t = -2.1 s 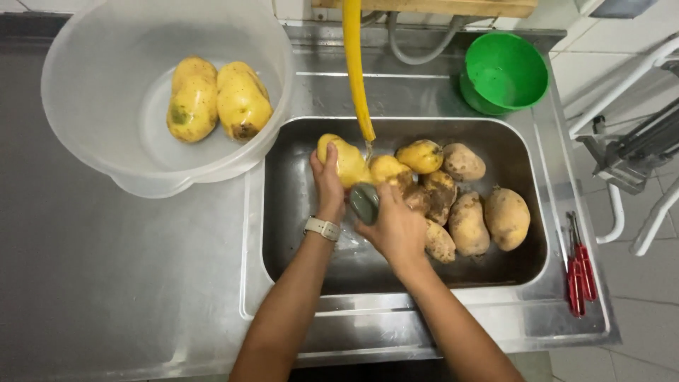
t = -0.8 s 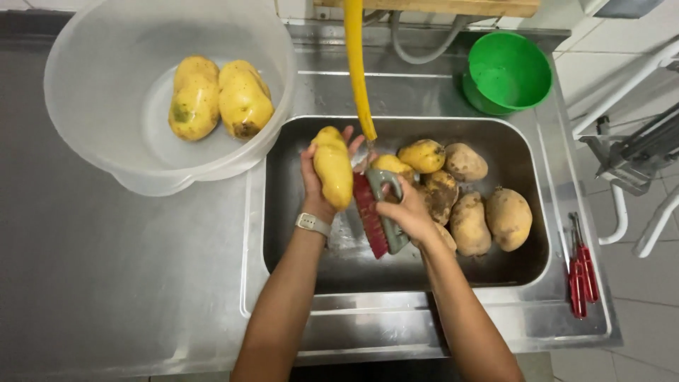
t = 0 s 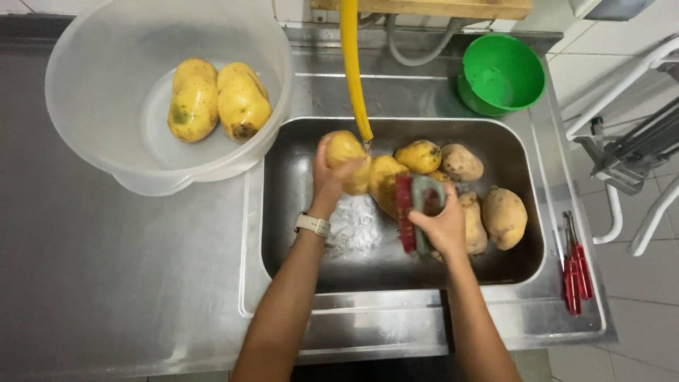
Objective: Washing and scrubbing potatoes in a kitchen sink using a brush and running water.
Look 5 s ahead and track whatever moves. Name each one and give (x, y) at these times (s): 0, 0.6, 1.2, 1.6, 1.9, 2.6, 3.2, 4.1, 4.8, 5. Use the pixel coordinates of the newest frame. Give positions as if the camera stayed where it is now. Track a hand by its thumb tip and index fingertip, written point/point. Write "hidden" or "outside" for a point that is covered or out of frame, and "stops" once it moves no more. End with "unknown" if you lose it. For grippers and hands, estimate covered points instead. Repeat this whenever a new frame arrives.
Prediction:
grey scrub brush with red bristles: (418, 210) (428, 192) (442, 189) (423, 193) (393, 189) (392, 181) (401, 196) (407, 199) (409, 200) (418, 197)
smooth yellow potato: (347, 160) (355, 167) (341, 166) (349, 182) (340, 182) (334, 178) (340, 178) (312, 138) (277, 112) (270, 107)
left hand: (362, 163)/(338, 136) (365, 182)/(354, 156) (324, 154)/(343, 164) (330, 159)/(331, 167) (321, 162)/(323, 168) (311, 160)/(316, 165) (334, 156)/(309, 157) (343, 137)/(285, 111) (280, 89)/(266, 85) (270, 82)/(263, 78)
right hand: (407, 213)/(428, 185) (409, 202)/(449, 184) (423, 198)/(467, 185) (403, 204)/(442, 178) (375, 186)/(404, 157) (380, 202)/(403, 169) (388, 210)/(414, 183) (389, 208)/(420, 181) (390, 209)/(422, 182) (401, 203)/(435, 181)

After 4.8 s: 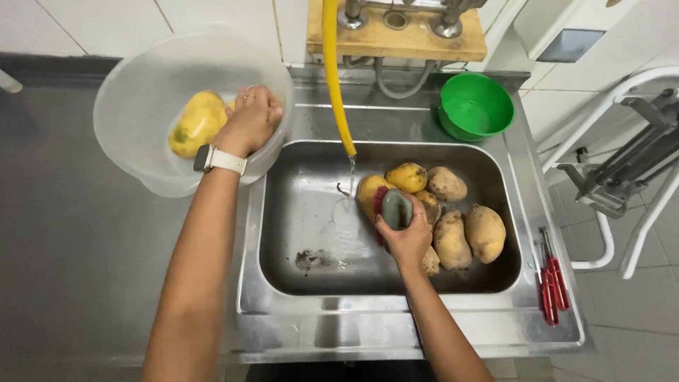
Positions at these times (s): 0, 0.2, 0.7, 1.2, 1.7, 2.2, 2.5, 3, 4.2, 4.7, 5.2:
grey scrub brush with red bristles: (394, 210) (402, 208) (451, 204) (448, 206) (455, 205) (374, 186) (368, 168) (371, 167) (370, 156) (368, 154) (364, 171)
smooth yellow potato: (277, 128) (271, 125) (259, 116) stops
small oblong yellow-brown potato: (430, 260) (430, 260) (430, 260) (431, 258) (362, 202) (349, 184) (349, 185) (358, 176) (352, 179) (347, 184) (344, 190)
left hand: (282, 112)/(271, 109) (273, 105)/(268, 102) (405, 236)/(385, 226) (419, 269)/(410, 256) (371, 190)/(379, 195) (348, 158)/(347, 154) (347, 158)/(345, 153) (337, 156)/(352, 157) (353, 155)/(352, 159) (347, 157)/(348, 156) (348, 159)/(345, 161)
right hand: (376, 218)/(405, 194) (386, 214)/(417, 194) (440, 198)/(473, 193) (438, 199)/(475, 192) (447, 201)/(493, 200) (359, 178)/(394, 161) (349, 167)/(382, 142) (356, 170)/(392, 134) (354, 164)/(386, 128) (349, 168)/(380, 132) (346, 186)/(374, 141)

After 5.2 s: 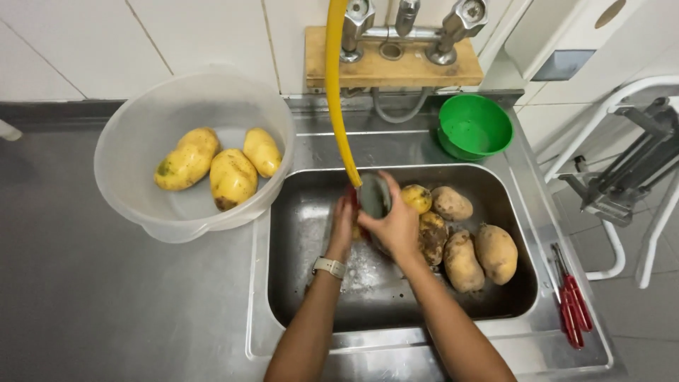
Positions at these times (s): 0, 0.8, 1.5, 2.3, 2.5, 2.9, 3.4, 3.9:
grey scrub brush with red bristles: (371, 199) (373, 208) (369, 222) (381, 196) (369, 202) (380, 194) (381, 212) (374, 233)
small oblong yellow-brown potato: (358, 226) (347, 212) (342, 210) (358, 214) (349, 213) (358, 219) (355, 214) (344, 217)
left hand: (354, 188)/(349, 189) (340, 186)/(352, 190) (352, 183)/(343, 190) (355, 188)/(362, 191) (345, 182)/(355, 184) (359, 186)/(368, 190) (349, 187)/(358, 200) (341, 185)/(342, 200)
right hand: (354, 216)/(379, 169) (359, 217)/(383, 171) (352, 230)/(378, 185) (362, 203)/(394, 163) (353, 214)/(382, 172) (364, 204)/(396, 162) (366, 225)/(391, 182) (358, 244)/(384, 204)

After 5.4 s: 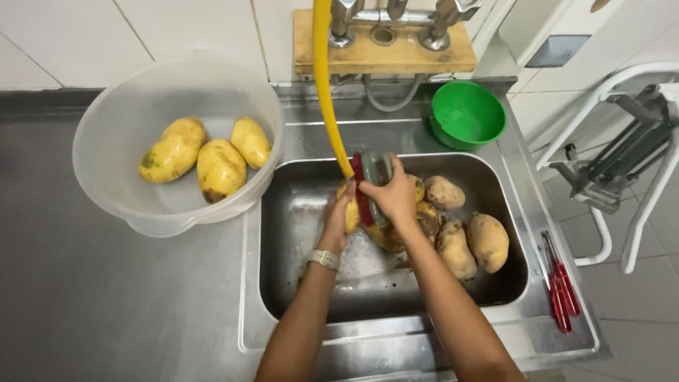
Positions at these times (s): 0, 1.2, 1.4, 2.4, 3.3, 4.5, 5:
grey scrub brush with red bristles: (372, 181) (378, 191) (373, 211) (362, 201) (379, 185) (363, 195) (374, 191)
left hand: (358, 181)/(359, 182) (349, 185)/(348, 183) (342, 180)/(340, 179) (335, 184)/(341, 185) (343, 174)/(359, 180) (345, 176)/(340, 180) (351, 185)/(346, 184)
right hand: (359, 184)/(390, 153) (360, 200)/(389, 155) (356, 227)/(380, 182) (353, 223)/(375, 178) (365, 190)/(397, 154) (353, 214)/(371, 170) (359, 207)/(382, 162)

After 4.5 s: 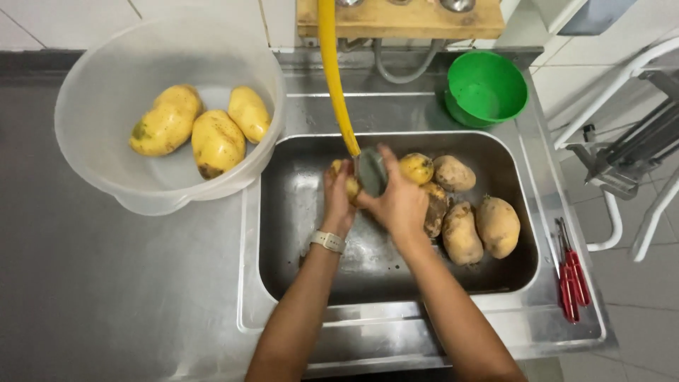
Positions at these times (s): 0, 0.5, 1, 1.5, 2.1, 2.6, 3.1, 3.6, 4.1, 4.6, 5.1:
grey scrub brush with red bristles: (369, 174) (381, 170) (373, 183) (364, 206) (365, 199) (364, 207) (376, 179) (391, 175) (372, 199) (346, 204) (362, 186)
small oblong yellow-brown potato: (348, 183) (359, 190) (348, 179) (345, 169) (348, 169) (342, 171) (346, 176) (349, 182) (339, 178) (331, 173) (337, 183)
left hand: (350, 153)/(344, 158) (356, 163)/(350, 162) (340, 149)/(357, 149) (337, 152)/(343, 158) (330, 161)/(344, 162) (318, 158)/(333, 159) (336, 161)/(344, 164) (353, 168)/(349, 165) (334, 150)/(346, 153) (320, 157)/(338, 162) (323, 151)/(347, 152)
right hand: (358, 194)/(378, 147) (365, 187)/(391, 138) (360, 195)/(388, 148) (353, 228)/(378, 180) (353, 223)/(380, 173) (350, 221)/(378, 171) (360, 193)/(391, 147) (382, 173)/(416, 137) (352, 209)/(387, 171) (334, 228)/(357, 179) (347, 196)/(374, 149)

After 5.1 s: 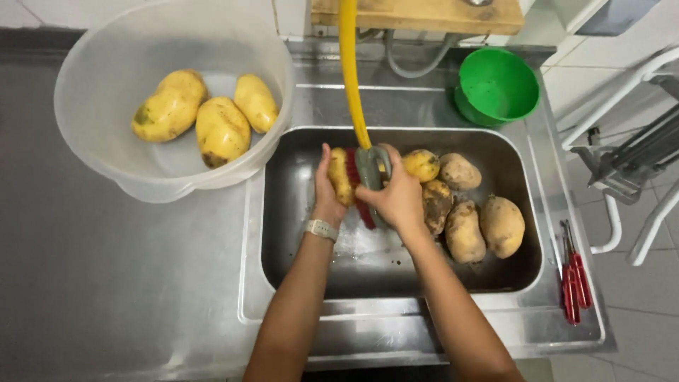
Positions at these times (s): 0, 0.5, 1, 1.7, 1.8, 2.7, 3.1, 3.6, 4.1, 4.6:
grey scrub brush with red bristles: (367, 180) (379, 154) (378, 186) (385, 163) (380, 167) (373, 214) (382, 170) (376, 173) (373, 214) (385, 187)
small oblong yellow-brown potato: (341, 176) (350, 180) (347, 179) (357, 190) (351, 188) (343, 182) (353, 189) (353, 182) (338, 178) (346, 189)
left hand: (328, 143)/(352, 145) (348, 146)/(356, 148) (351, 143)/(355, 152) (358, 151)/(378, 155) (347, 151)/(369, 158) (333, 143)/(365, 149) (348, 155)/(366, 160) (354, 142)/(368, 148) (329, 150)/(349, 140) (342, 155)/(367, 148)
right hand: (352, 190)/(381, 143) (357, 160)/(392, 117) (358, 192)/(390, 143) (368, 176)/(397, 127) (361, 177)/(390, 128) (363, 231)/(384, 178) (366, 181)/(394, 131) (362, 182)/(392, 135) (358, 227)/(388, 177) (372, 189)/(391, 146)

